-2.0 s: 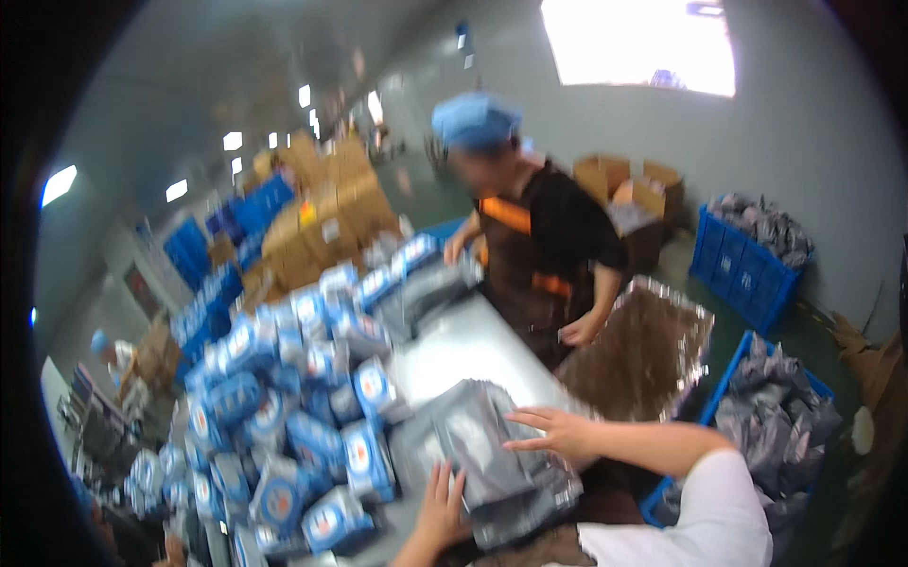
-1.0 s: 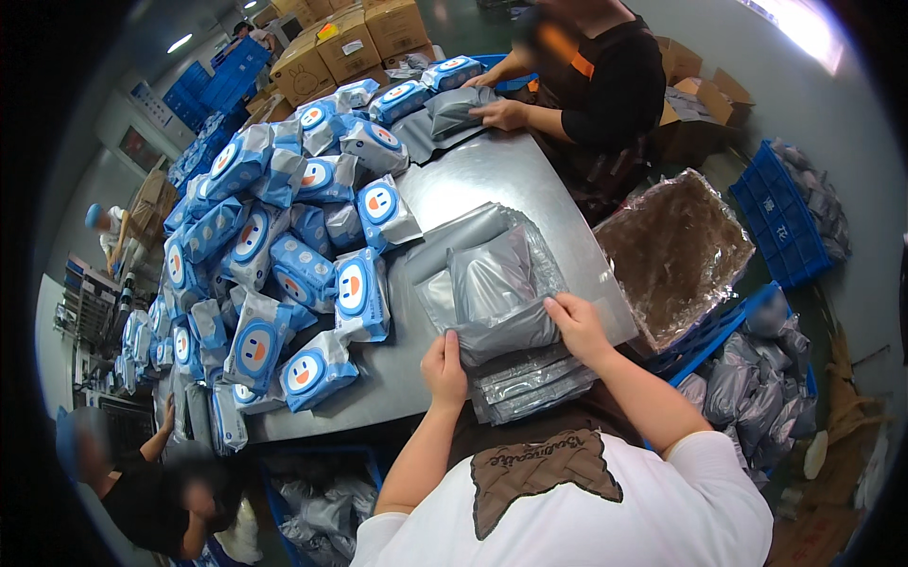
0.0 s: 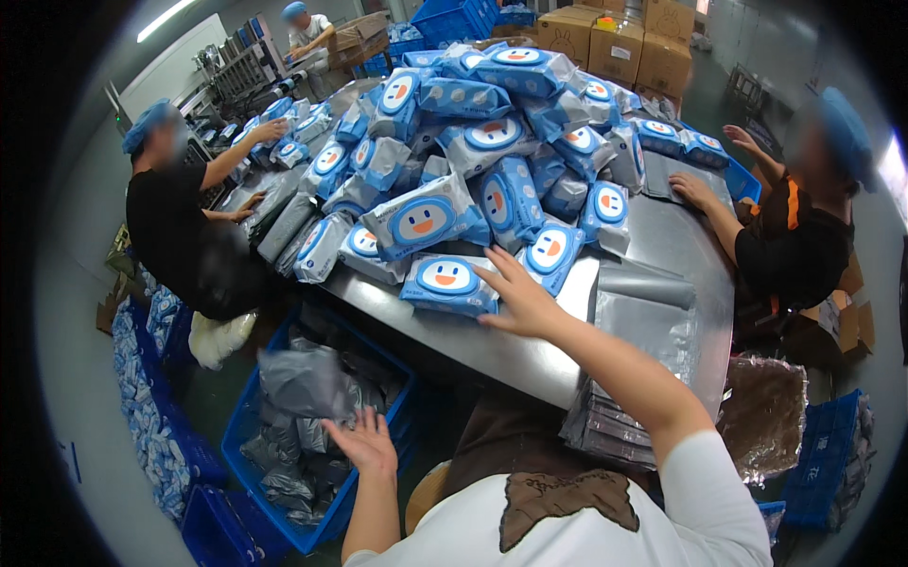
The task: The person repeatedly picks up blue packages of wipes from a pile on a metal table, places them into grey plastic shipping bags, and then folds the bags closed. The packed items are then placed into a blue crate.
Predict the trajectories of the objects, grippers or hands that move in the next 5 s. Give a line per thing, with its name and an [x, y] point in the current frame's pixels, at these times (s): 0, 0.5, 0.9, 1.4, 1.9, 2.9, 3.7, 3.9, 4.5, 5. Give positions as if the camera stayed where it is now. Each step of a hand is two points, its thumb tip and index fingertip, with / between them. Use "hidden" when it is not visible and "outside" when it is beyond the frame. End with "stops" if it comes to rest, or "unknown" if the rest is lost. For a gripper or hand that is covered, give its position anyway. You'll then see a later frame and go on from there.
blue wipes pack: [451, 285] [616, 344] [739, 411] [685, 436] [665, 409] hidden hidden hidden hidden hidden
grey plastic shipping bag: [641, 333] [641, 333] [641, 333] [661, 344] [665, 334] [652, 351] [649, 361] [639, 376] [658, 359] [666, 346]
left hand: [333, 415]/[354, 403] [541, 397]/[547, 390] [640, 425]/[654, 369] [610, 402]/[619, 369] [614, 422]/[643, 378] [581, 403]/[583, 366] [550, 411]/[541, 399] [539, 415]/[537, 399] [589, 383]/[589, 384] [606, 356]/[593, 329]
right hand: [489, 322]/[478, 267] [651, 379]/[622, 345] [750, 446]/[738, 415] [718, 472]/[693, 435] [621, 436]/[675, 401] [588, 403]/[598, 402] [590, 444]/[599, 437] [742, 441]/[745, 434] [660, 415]/[664, 410] [665, 382]/[695, 359]

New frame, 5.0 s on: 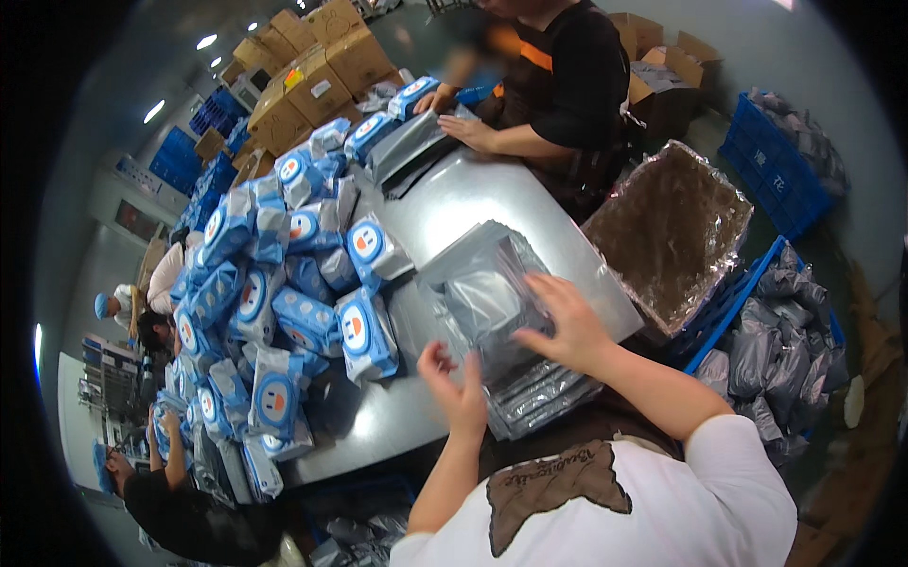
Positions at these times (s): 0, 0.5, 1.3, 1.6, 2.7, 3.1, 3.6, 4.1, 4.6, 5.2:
blue wipes pack: [366, 335] [366, 335] [441, 298] [558, 313] [522, 340] [528, 336] [517, 338] [518, 347] [542, 365] hidden
grey plastic shipping bag: [490, 305] [423, 404] hidden hidden hidden hidden hidden hidden hidden hidden
grey plastic shipping bag: hidden [483, 307] [483, 307] [466, 287] [474, 288] [462, 287] [460, 273] [468, 289] [484, 307] [466, 315]
left hand: [468, 352]/[440, 344] [407, 434]/[418, 400] [498, 379]/[501, 367] [503, 364]/[498, 341] [511, 378]/[488, 324] [517, 367]/[488, 323] [528, 339]/[491, 305] [518, 399]/[479, 349] [520, 401]/[496, 367] [522, 396]/[514, 392]
right hand: [532, 320]/[538, 275] [462, 398]/[429, 371] [472, 281]/[454, 251] [626, 307]/[594, 264] [548, 386]/[508, 360] [563, 378]/[534, 310] [551, 381]/[521, 301] [546, 380]/[530, 317] [535, 399]/[541, 389] [531, 396]/[532, 384]

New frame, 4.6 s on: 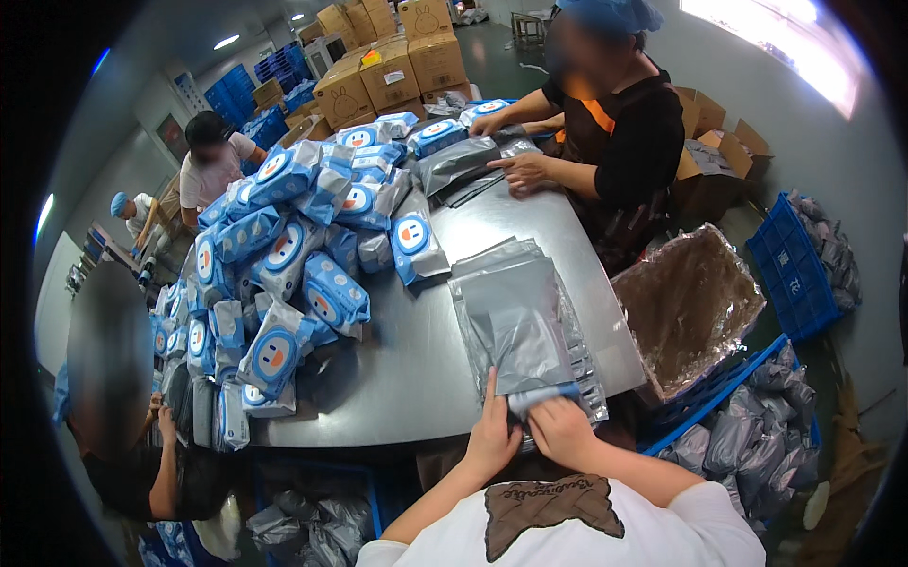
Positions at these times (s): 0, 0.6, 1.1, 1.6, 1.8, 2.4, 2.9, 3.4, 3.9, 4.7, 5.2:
blue wipes pack: [277, 349] [277, 349] [277, 349] [277, 349] [277, 349] [277, 349] [277, 349] [268, 357] [314, 357] [551, 314] [641, 327]
grey plastic shipping bag: [516, 329] [511, 322] [535, 350] [511, 327] [517, 323] [515, 313] [304, 518] hidden hidden hidden hidden
left hand: [514, 427]/[502, 389] [518, 422]/[512, 417] [486, 410]/[484, 385] [480, 403]/[487, 401] [489, 377]/[479, 378] [526, 346]/[488, 332] [328, 540]/[338, 528] [301, 381]/[253, 357] [341, 383]/[293, 349] [511, 321]/[481, 282] [530, 420]/[511, 394]
right hand: [530, 428]/[538, 421] [527, 424]/[531, 414] [678, 290]/[677, 275] [578, 379]/[573, 378] [567, 350]/[576, 350] [538, 354]/[547, 322] [642, 416]/[635, 413] [631, 437]/[628, 438] [638, 467]/[638, 470] [577, 345]/[567, 285] [681, 347]/[645, 331]

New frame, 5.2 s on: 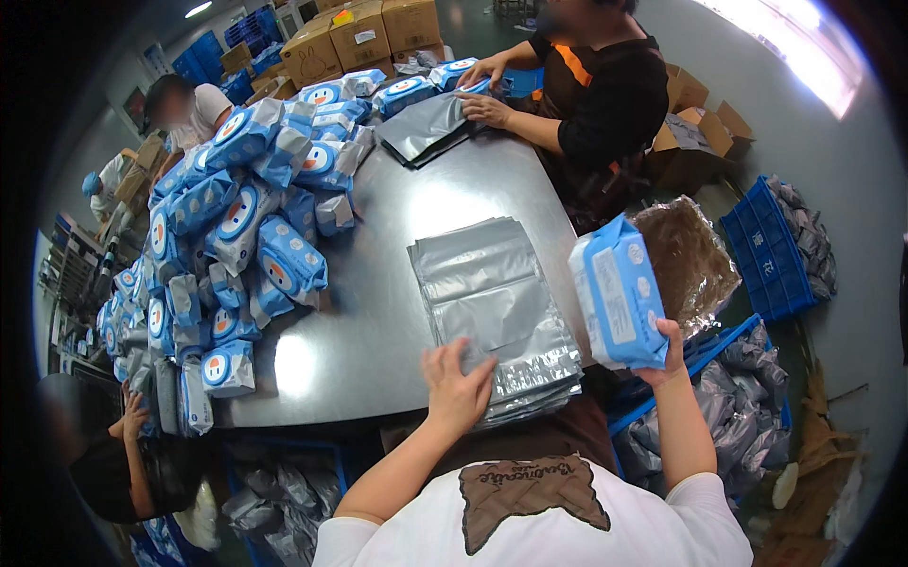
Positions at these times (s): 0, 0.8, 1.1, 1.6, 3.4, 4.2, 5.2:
blue wipes pack: [619, 295] [520, 358] [513, 361] hidden hidden hidden hidden
grey plastic shipping bag: [490, 305] [463, 275] [471, 279] [490, 291] [499, 322] [488, 297] [263, 525]
left hand: [498, 389]/[478, 361] [493, 385]/[487, 335] [487, 404]/[467, 356] [482, 392]/[476, 364] [448, 428]/[436, 415] [454, 334]/[443, 353] [288, 486]/[297, 479]
right hand: [660, 320]/[622, 300] [519, 388]/[536, 332] [539, 389]/[534, 335] [491, 382]/[494, 362] [672, 286]/[674, 272] [534, 317]/[545, 330] [431, 388]/[408, 361]

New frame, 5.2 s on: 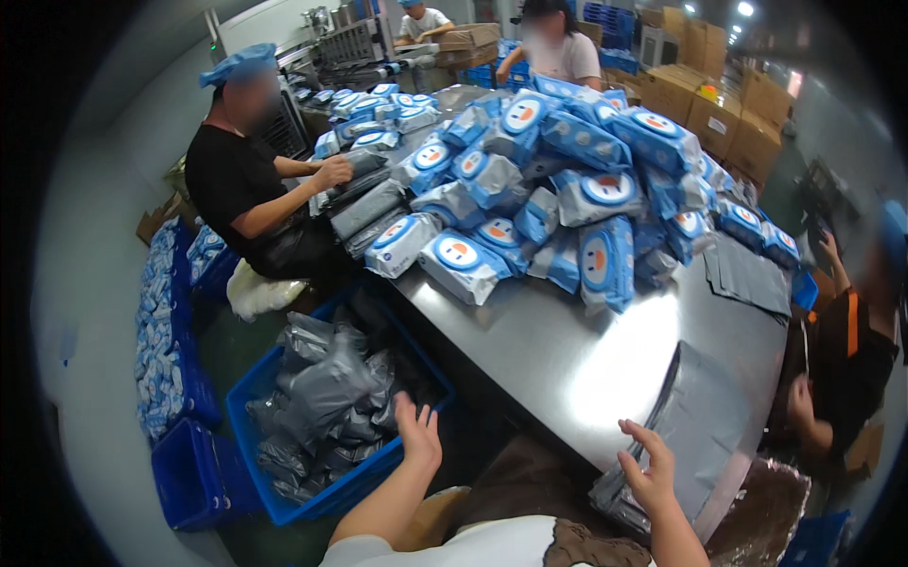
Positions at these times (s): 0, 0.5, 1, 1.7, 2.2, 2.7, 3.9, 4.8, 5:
blue wipes pack: [402, 244] [399, 246] [389, 243] [753, 502] [695, 522] [694, 493] hidden hidden hidden
grey plastic shipping bag: [691, 425] [691, 425] [691, 425] [681, 438] [697, 427] [691, 408] [672, 433] [687, 427] [677, 430]
left hand: [399, 390]/[400, 387] [372, 263]/[380, 275] [391, 268]/[394, 278] [641, 470]/[655, 471] [646, 477]/[682, 445] [628, 484]/[668, 445] [604, 493]/[606, 481] [633, 456]/[642, 455] [642, 430]/[632, 434]
right hand: [619, 458]/[626, 426] [638, 472]/[640, 454] [652, 482]/[656, 463] [737, 546]/[732, 510] [670, 561]/[696, 519] [647, 516]/[701, 485] [617, 495]/[625, 490] [680, 508]/[686, 502] [699, 467]/[691, 479]

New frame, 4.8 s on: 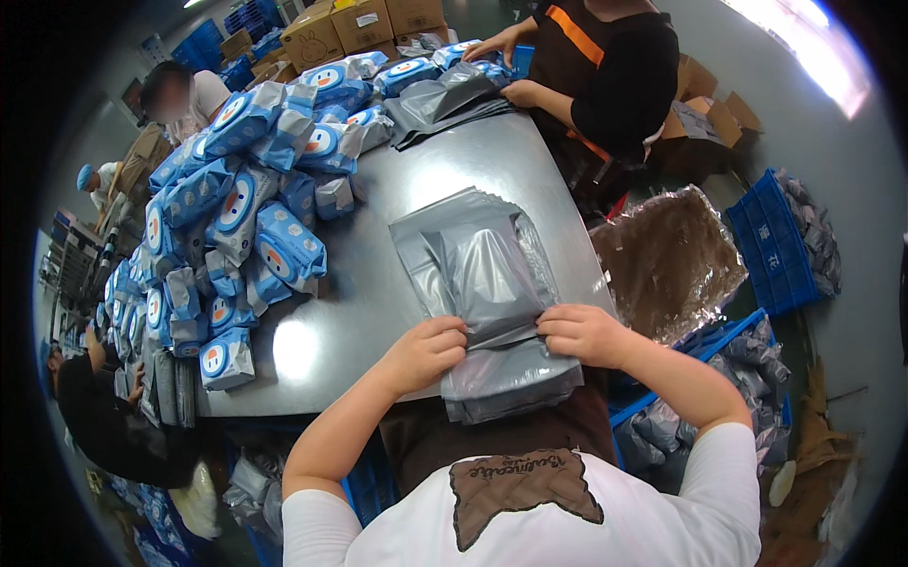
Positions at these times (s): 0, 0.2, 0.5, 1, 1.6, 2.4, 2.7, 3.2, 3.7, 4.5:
blue wipes pack: [226, 360] [226, 360] [226, 360] [226, 360] [226, 360] [552, 291] [563, 294] [536, 339] [492, 316] [523, 339]
grey plastic shipping bag: [490, 281] [490, 288] [490, 282] [439, 330] [238, 528] hidden hidden hidden hidden hidden
grey plastic shipping bag: hidden hidden hidden [502, 244] [502, 244] [476, 267] [476, 260] [483, 251] [438, 244] [466, 255]
left hand: [454, 358]/[456, 352] [451, 325]/[449, 334] [460, 317]/[438, 295] [428, 373]/[401, 330] [272, 354]/[272, 365] [475, 341]/[474, 328] [474, 328]/[457, 312] [493, 350]/[487, 297] [457, 339]/[458, 280] [482, 360]/[497, 299]
right hand: [555, 350]/[550, 342] [539, 297]/[547, 312] [546, 294]/[552, 275] [468, 366]/[441, 317] [442, 357]/[419, 334] [580, 304]/[581, 265] [564, 338]/[585, 268] [549, 388]/[547, 325] [507, 368]/[491, 320] [523, 384]/[521, 335]

